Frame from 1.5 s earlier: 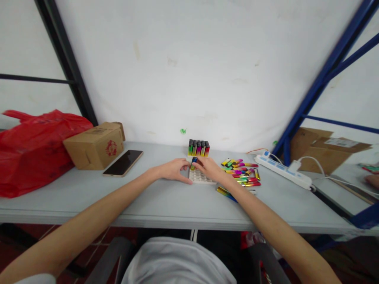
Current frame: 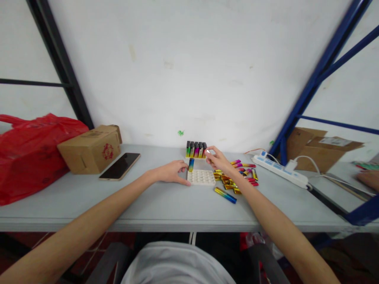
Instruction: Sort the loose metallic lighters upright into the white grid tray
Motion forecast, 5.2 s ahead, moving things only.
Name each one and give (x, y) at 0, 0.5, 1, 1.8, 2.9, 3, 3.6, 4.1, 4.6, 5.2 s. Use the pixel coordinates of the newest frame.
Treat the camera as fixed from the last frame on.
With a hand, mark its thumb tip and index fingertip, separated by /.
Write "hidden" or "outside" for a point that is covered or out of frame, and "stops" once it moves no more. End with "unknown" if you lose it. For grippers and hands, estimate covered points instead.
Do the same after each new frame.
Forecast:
silver and gold metallic lighter: (210, 155) (210, 156) (209, 156) (200, 169) (192, 166) stops
green and gold metallic lighter: hidden hidden hidden hidden hidden (225, 167) (218, 155) (211, 155) (210, 157) (208, 159)
right hand: (205, 153)/(205, 153) (204, 153)/(213, 162) (203, 154)/(211, 162) (196, 160)/(205, 167) (206, 156)/(211, 161) (220, 154)/(223, 156) (217, 158)/(215, 153) (210, 148)/(208, 152) (208, 148)/(212, 160) (205, 150)/(210, 163)

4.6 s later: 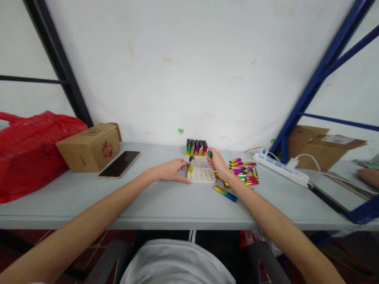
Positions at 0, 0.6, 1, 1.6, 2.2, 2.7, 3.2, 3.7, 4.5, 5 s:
green and gold metallic lighter: (210, 155) (208, 157) (206, 158) (203, 164) (192, 167) stops
magenta and gold metallic lighter: hidden hidden hidden hidden hidden hidden hidden (218, 147) (210, 154) (211, 155)
right hand: (208, 146)/(212, 159) (205, 148)/(210, 161) (205, 147)/(201, 161) (196, 156)/(200, 159) (190, 165)/(195, 166) (196, 156)/(203, 163) (228, 160)/(233, 157) (214, 151)/(215, 140) (209, 144)/(209, 158) (209, 147)/(212, 159)

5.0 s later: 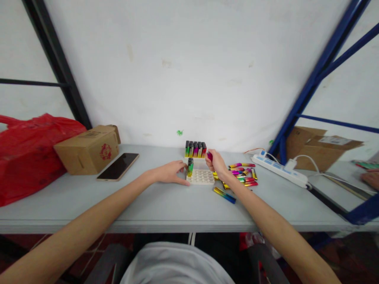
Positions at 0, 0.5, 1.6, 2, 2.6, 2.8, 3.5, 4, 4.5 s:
magenta and gold metallic lighter: (210, 157) (208, 159) (203, 168) (192, 170) stops
magenta and gold metallic lighter: hidden hidden hidden hidden hidden hidden (221, 169) (215, 156) (211, 157)
right hand: (207, 149)/(211, 161) (206, 152)/(209, 163) (193, 160)/(199, 164) (191, 162)/(200, 168) (184, 173)/(195, 176) (199, 157)/(203, 165) (227, 173)/(224, 171) (209, 157)/(210, 154) (207, 147)/(206, 154)

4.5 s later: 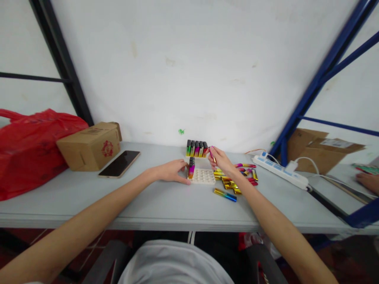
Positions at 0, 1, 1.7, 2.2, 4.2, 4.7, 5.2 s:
magenta and gold metallic lighter: (213, 156) (211, 156) (201, 168) (191, 173) stops
right hand: (209, 147)/(207, 154) (203, 152)/(211, 162) (195, 161)/(203, 167) (191, 171)/(196, 176) (214, 147)/(215, 159) (214, 147)/(214, 159) (219, 142)/(219, 155)

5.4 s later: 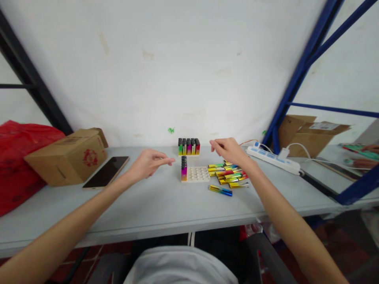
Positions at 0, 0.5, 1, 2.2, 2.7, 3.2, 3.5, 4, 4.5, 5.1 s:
blue and gold metallic lighter: (221, 190) (218, 191) (204, 142) (199, 155) (201, 154) (203, 153) (198, 153) (189, 164) (184, 162) (184, 162)
left hand: (175, 159)/(169, 166) (178, 147)/(162, 155) (175, 155)/(169, 158) (177, 159)/(170, 161) (176, 155)/(170, 164) (182, 185)/(183, 165) (186, 185)/(182, 171) (183, 185)/(182, 173) (183, 184)/(179, 172) (182, 182)/(177, 175)
right hand: (210, 143)/(212, 155) (220, 194)/(217, 190) (203, 146)/(204, 142) (194, 150)/(194, 153) unknown

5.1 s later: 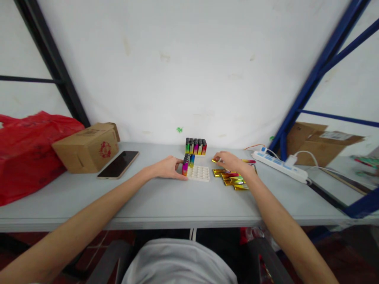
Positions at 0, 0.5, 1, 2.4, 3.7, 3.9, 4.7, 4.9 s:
green and gold metallic lighter: (217, 160) (212, 149) (210, 155) (194, 163) stops
silver and gold metallic lighter: hidden hidden hidden hidden (218, 168) (216, 160) (206, 162) (206, 162)
right hand: (217, 162)/(214, 161) (210, 149)/(211, 148) (207, 145)/(207, 156) (195, 157)/(197, 161) (219, 172)/(218, 169) (214, 163)/(213, 163) (202, 156)/(203, 164) (200, 156)/(202, 165)

